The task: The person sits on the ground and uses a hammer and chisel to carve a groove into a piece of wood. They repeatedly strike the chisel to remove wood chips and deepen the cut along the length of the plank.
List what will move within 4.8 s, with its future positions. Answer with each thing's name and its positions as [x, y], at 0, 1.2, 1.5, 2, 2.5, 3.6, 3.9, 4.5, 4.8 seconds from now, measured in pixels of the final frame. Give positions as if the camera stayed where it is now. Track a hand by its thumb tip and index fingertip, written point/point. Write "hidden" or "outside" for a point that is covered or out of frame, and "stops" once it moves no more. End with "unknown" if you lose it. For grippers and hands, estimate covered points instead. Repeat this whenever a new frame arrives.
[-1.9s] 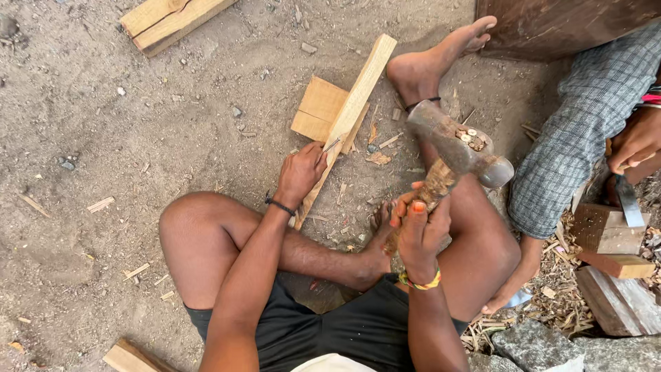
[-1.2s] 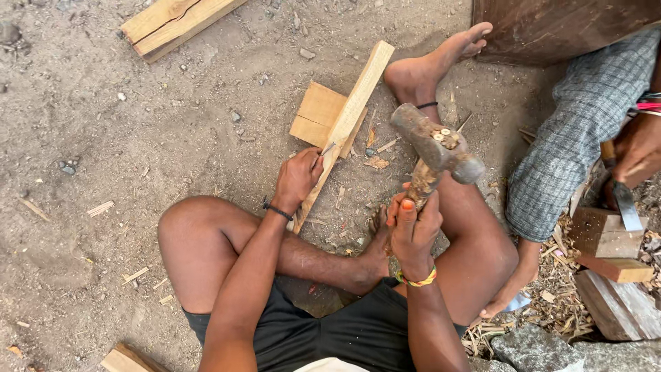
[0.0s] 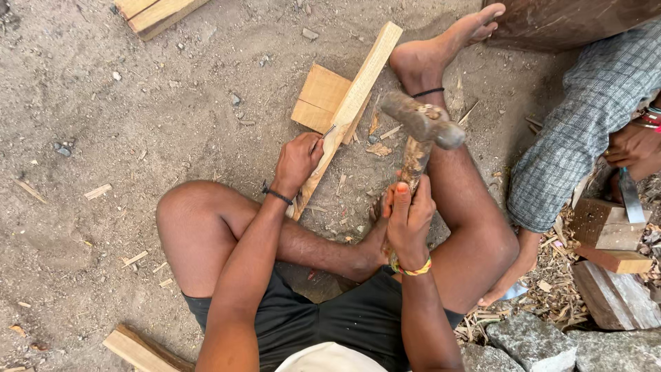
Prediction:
ball-peen hammer with wooden handle: [417, 145] [386, 142] [371, 150] [376, 148] [397, 164] [409, 163] [361, 160] [360, 158] [397, 157]
left hand: [322, 141]/[318, 139] [322, 142]/[320, 139] [321, 148]/[318, 144] [323, 148]/[319, 146] [326, 146]/[320, 145] [328, 153]/[322, 150] [328, 154]/[323, 148] [326, 152]/[320, 150] [324, 150]/[319, 150]
right hand: [402, 185]/[397, 180] [382, 184]/[384, 186] [368, 182]/[382, 176] [371, 183]/[379, 179] [386, 196]/[386, 201] [394, 198]/[390, 202] [362, 186]/[373, 187] [362, 183]/[377, 182] [392, 195]/[389, 199]

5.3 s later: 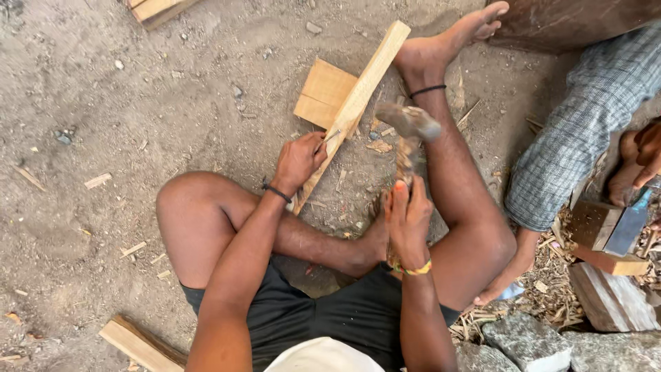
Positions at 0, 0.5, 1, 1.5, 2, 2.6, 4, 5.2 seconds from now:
ball-peen hammer with wooden handle: [406, 145] [404, 144] [380, 147] [353, 147] [421, 164] [408, 161] [405, 165] [419, 179]
left hand: [325, 149]/[322, 145] [324, 149]/[320, 147] [323, 143]/[320, 138] [323, 145]/[321, 143] [324, 147]/[322, 144] [326, 152]/[323, 149] [327, 153]/[323, 150] [329, 161]/[321, 161]
right hand: [398, 184]/[399, 186] [395, 181]/[393, 189] [376, 180]/[378, 186] [357, 174]/[370, 178] [401, 199]/[396, 191] [394, 202]/[386, 195] [393, 196]/[393, 190] [404, 214]/[396, 206]

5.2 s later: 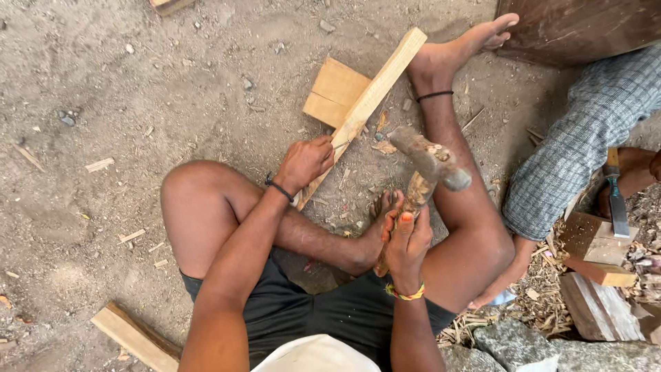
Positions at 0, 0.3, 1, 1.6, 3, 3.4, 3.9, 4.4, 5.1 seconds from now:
ball-peen hammer with wooden handle: [423, 179] [377, 165] [371, 172] [407, 162] [411, 149] [385, 154] [373, 165] [370, 167] [380, 167]
long narrow wooden plank: [358, 117] [359, 124] [359, 114] [358, 111] [355, 116] [356, 119] [357, 119] [344, 92] [354, 91]
thin metal nail: [339, 146] [340, 153] [338, 148] [338, 141] [337, 137] [336, 136] [330, 149] [332, 138] [334, 122]
left hand: [332, 158]/[325, 157] [332, 159]/[326, 155] [330, 157]/[322, 155] [332, 155]/[326, 151] [330, 147]/[323, 146] [331, 142]/[325, 140] [341, 164]/[321, 155] [333, 142]/[321, 143] [329, 129]/[325, 122]
right hand: [406, 213]/[398, 205] [378, 192]/[385, 197] [371, 206]/[383, 201] [393, 195]/[396, 194] [395, 189]/[392, 191] [377, 178]/[377, 188] [352, 181]/[358, 189] [353, 182]/[357, 190] [370, 198]/[362, 200]

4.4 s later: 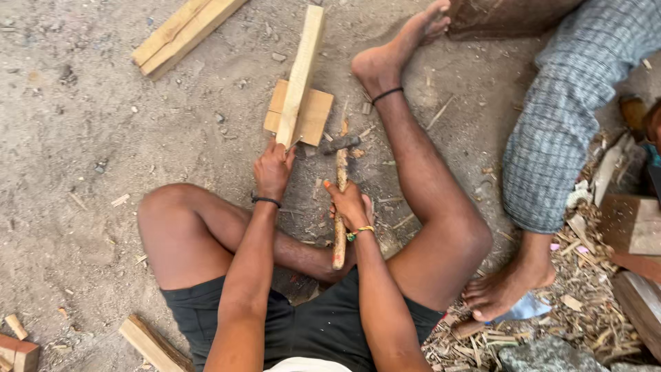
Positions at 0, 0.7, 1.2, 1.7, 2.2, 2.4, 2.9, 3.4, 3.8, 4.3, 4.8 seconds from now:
ball-peen hammer with wooden handle: [342, 167] [349, 165] [359, 134] [385, 151] [310, 132] [353, 118] [333, 128] [313, 142] [366, 121] [330, 122] [305, 129]
long narrow wooden plank: [294, 101] [296, 97] [301, 92] [302, 92] [302, 90] [306, 95] [303, 95] [302, 94] [302, 96] [301, 91] [301, 88]
thin metal nail: [288, 144] [285, 129] [292, 132] [293, 132] [294, 131] [297, 132] [293, 131] [292, 128] [290, 126] [287, 121] [285, 120]
left hand: [294, 148]/[284, 151] [279, 135]/[280, 131] [288, 137]/[282, 147] [289, 138]/[282, 148] [292, 139]/[286, 147] [294, 140]/[287, 148] [290, 138]/[284, 147] [289, 137]/[284, 147] [288, 136]/[283, 147] [283, 131]/[280, 142] [282, 128]/[279, 140]
right hand: [326, 184]/[333, 191] [343, 197]/[338, 200] [340, 194]/[353, 179] [341, 216]/[367, 201] [322, 192]/[331, 169] [327, 195]/[351, 176] [333, 195]/[349, 173] [327, 193]/[337, 171] [337, 197]/[362, 178] [328, 191]/[348, 169] [320, 181]/[331, 159]

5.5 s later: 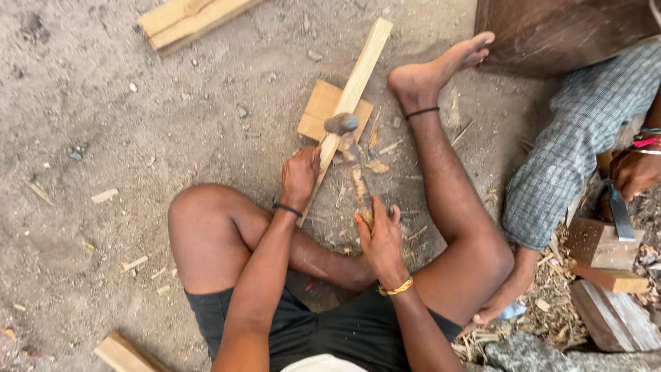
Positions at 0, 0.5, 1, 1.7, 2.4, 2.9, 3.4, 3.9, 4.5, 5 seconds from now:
ball-peen hammer with wooden handle: [350, 153] [343, 155] [366, 155] [347, 158] [361, 159] [434, 163] [416, 159] [359, 167] [391, 162] [426, 156]
thin metal nail: [322, 141] [321, 140] [328, 140] [325, 142] [332, 146] [333, 145] [340, 151] [334, 148] [332, 141] [332, 135]
left hand: [317, 146]/[312, 153] [320, 148]/[313, 155] [323, 149]/[316, 153] [324, 149]/[318, 151] [328, 155]/[321, 156] [328, 152]/[321, 155] [332, 159]/[326, 160] [333, 157]/[326, 157] [329, 151]/[323, 150] [327, 152]/[320, 156]
right hand: [358, 218]/[374, 195] [360, 210]/[371, 188] [367, 212]/[387, 196] [358, 210]/[371, 192] [370, 215]/[383, 196] [394, 222]/[419, 211] [391, 225]/[412, 211] [375, 221]/[390, 202] [379, 214]/[397, 203] [391, 224]/[411, 216]

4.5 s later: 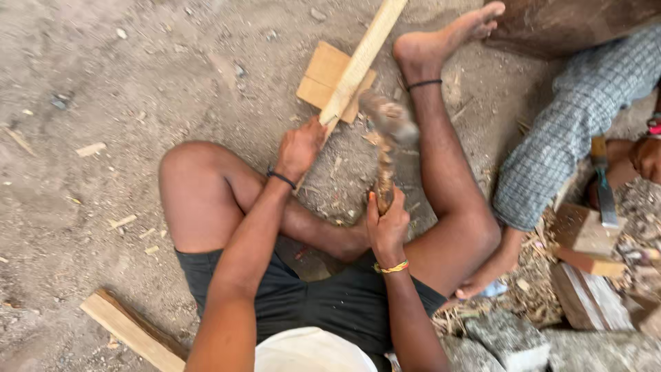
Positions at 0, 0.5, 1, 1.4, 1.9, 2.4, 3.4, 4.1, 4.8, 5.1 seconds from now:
ball-peen hammer with wooden handle: [387, 145] [422, 139] [366, 136] [397, 140] [346, 138] [433, 126] [379, 126] [387, 136] [356, 143] [381, 134]
right hand: [373, 196]/[391, 186] [385, 206]/[405, 199] [367, 197]/[379, 190] [376, 204]/[389, 195] [360, 192]/[373, 177] [391, 204]/[402, 196] [369, 191]/[385, 179] [371, 193]/[390, 181] [363, 200]/[378, 185] [370, 204]/[389, 188]

